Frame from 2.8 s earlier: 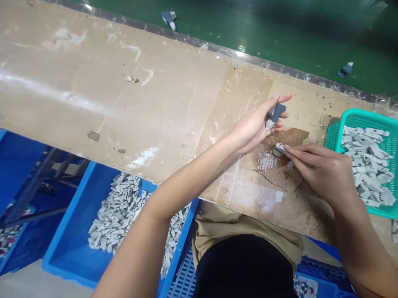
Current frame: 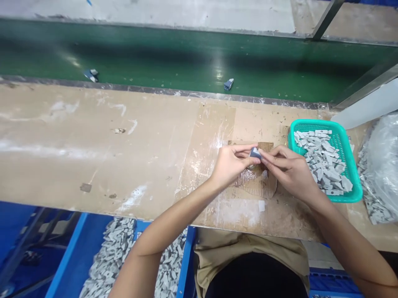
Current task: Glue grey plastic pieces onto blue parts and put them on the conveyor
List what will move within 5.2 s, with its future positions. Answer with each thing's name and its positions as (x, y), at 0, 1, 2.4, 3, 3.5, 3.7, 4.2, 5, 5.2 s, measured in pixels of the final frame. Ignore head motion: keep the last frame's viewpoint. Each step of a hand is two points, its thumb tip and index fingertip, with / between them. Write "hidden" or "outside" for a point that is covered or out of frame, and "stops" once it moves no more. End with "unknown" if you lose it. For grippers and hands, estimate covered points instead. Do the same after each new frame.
blue plastic part with grey tip: (255, 154) (184, 79) (96, 60) stops
small grey plastic piece: (256, 150) (189, 77) (102, 57) stops
blue plastic part with grey tip: (229, 84) (229, 84) (255, 144) (244, 141) (240, 129) (244, 130) (248, 131) (247, 133) (250, 139)
small grey plastic piece: hidden hidden (286, 153) (273, 151) (259, 160) (258, 161) (257, 161) (256, 161) (272, 150)
left hand: (265, 162)/(262, 146) (187, 78)/(177, 72) (259, 148)/(255, 136) (250, 146)/(251, 133) (240, 132)/(241, 130) (243, 134)/(242, 130) (246, 136)/(246, 132) (246, 140)/(242, 132) (249, 148)/(248, 138)
right hand: (265, 161)/(253, 153) (295, 171)/(288, 166) (301, 164)/(287, 149) (271, 158)/(267, 147) (257, 169)/(248, 166) (257, 170)/(247, 166) (257, 171)/(247, 166) (259, 168)/(250, 165) (270, 160)/(263, 152)

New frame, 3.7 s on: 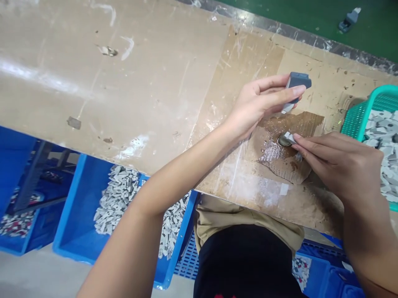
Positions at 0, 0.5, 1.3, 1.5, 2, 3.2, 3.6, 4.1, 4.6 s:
blue plastic part with grey tip: (298, 85) (300, 89) (295, 93) (297, 104) (303, 132) (254, 29) (238, 24) stops
small grey plastic piece: (290, 137) (288, 137) (288, 138) (324, 126) (310, 128) (261, 22) (238, 20) stops
blue plastic part with grey tip: (349, 20) (349, 20) (349, 20) (349, 20) (349, 20) (349, 20) outside hidden hidden
left hand: (302, 87)/(299, 82) (305, 92)/(303, 87) (309, 97)/(299, 85) (307, 112)/(306, 97) (311, 136)/(323, 120) (277, 5)/outside outside (293, 14)/(281, 20) (318, 119)/(305, 95)
right hand: (299, 148)/(286, 139) (295, 149)/(284, 140) (304, 146)/(293, 138) (334, 138)/(352, 119) (332, 141)/(354, 120) (337, 144)/(324, 148) (339, 153)/(333, 150) outside/(395, 130) outside/(374, 136)

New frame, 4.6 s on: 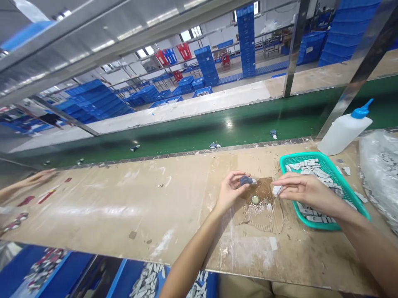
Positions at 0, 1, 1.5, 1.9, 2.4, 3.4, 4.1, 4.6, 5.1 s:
blue plastic part with grey tip: (247, 180) (202, 189) (204, 188) (215, 186) (233, 188) (240, 189) (231, 181) (226, 145) (219, 138)
small grey plastic piece: (277, 190) (238, 202) (240, 196) (239, 197) (245, 187) (240, 186) (229, 174) (227, 143) (222, 135)
blue plastic part with grey tip: (274, 134) (274, 134) (274, 134) (274, 134) (274, 134) (274, 134) (274, 134) (274, 134) (254, 149)
left hand: (251, 186)/(244, 176) (233, 174)/(231, 166) (233, 173)/(231, 166) (241, 181)/(236, 170) (251, 194)/(245, 180) (257, 196)/(240, 189) (243, 189)/(242, 179) (236, 150)/(233, 147) unknown
right hand: (279, 195)/(271, 187) (259, 202)/(255, 200) (261, 199)/(249, 196) (262, 198)/(251, 197) (265, 190)/(253, 184) (263, 194)/(251, 194) (282, 178)/(276, 170) (293, 186)/(285, 181) (297, 181)/(286, 170)

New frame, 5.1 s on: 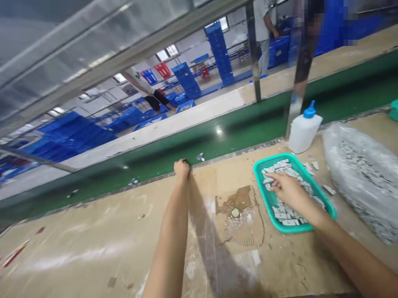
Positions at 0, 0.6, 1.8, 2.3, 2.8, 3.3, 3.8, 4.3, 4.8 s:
blue plastic part with grey tip: (202, 178) (213, 183) (224, 202) (227, 203) (225, 203) (206, 201) (183, 204) (187, 201) (193, 201)
small grey plastic piece: hidden hidden (299, 157) outside hidden hidden hidden hidden hidden
blue plastic part with grey tip: hidden hidden (272, 136) (272, 136) (272, 136) (272, 136) (272, 136) (225, 162) (246, 179)
right hand: (274, 185)/(263, 176) (279, 183)/(272, 176) (301, 161)/(299, 156) outside outside (276, 172)/(270, 169) (229, 154)/(228, 147) (237, 162)/(235, 158) (266, 174)/(269, 172)

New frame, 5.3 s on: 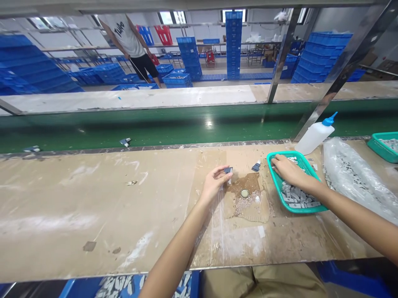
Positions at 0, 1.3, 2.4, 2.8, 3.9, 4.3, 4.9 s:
blue plastic part with grey tip: (228, 171) (225, 173) (225, 167) (222, 166) (225, 167) (231, 172) (248, 184)
small grey plastic piece: hidden (245, 182) (243, 191) (242, 192) (241, 190) (247, 178) (247, 182)
left hand: (234, 175)/(229, 167) (234, 173)/(236, 167) (226, 168)/(231, 164) (224, 168)/(227, 164) (226, 167)/(228, 166) (235, 174)/(235, 171) (250, 191)/(249, 183)

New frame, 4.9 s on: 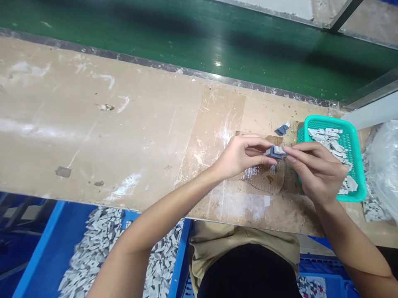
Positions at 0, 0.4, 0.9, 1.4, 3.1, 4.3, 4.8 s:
blue plastic part with grey tip: (276, 153) (271, 153) (265, 157) (258, 168) hidden (200, 60) (200, 60)
blue plastic part with grey tip: (282, 129) (282, 129) (282, 129) (282, 129) (282, 129) (261, 136) (255, 129)
small grey plastic piece: (279, 150) (270, 151) (262, 153) (256, 160) hidden (204, 58) (204, 58)
small grey plastic piece: hidden hidden hidden hidden (311, 136) (299, 151) (280, 152)
left hand: (278, 164)/(277, 152) (279, 161)/(280, 152) (286, 160)/(277, 155) (287, 172)/(274, 169) unknown
right hand: (290, 156)/(285, 148) (285, 159)/(276, 147) (282, 161)/(279, 140) (279, 170)/(261, 151) (315, 136)/(310, 138) (299, 154)/(287, 149) (281, 156)/(276, 147)

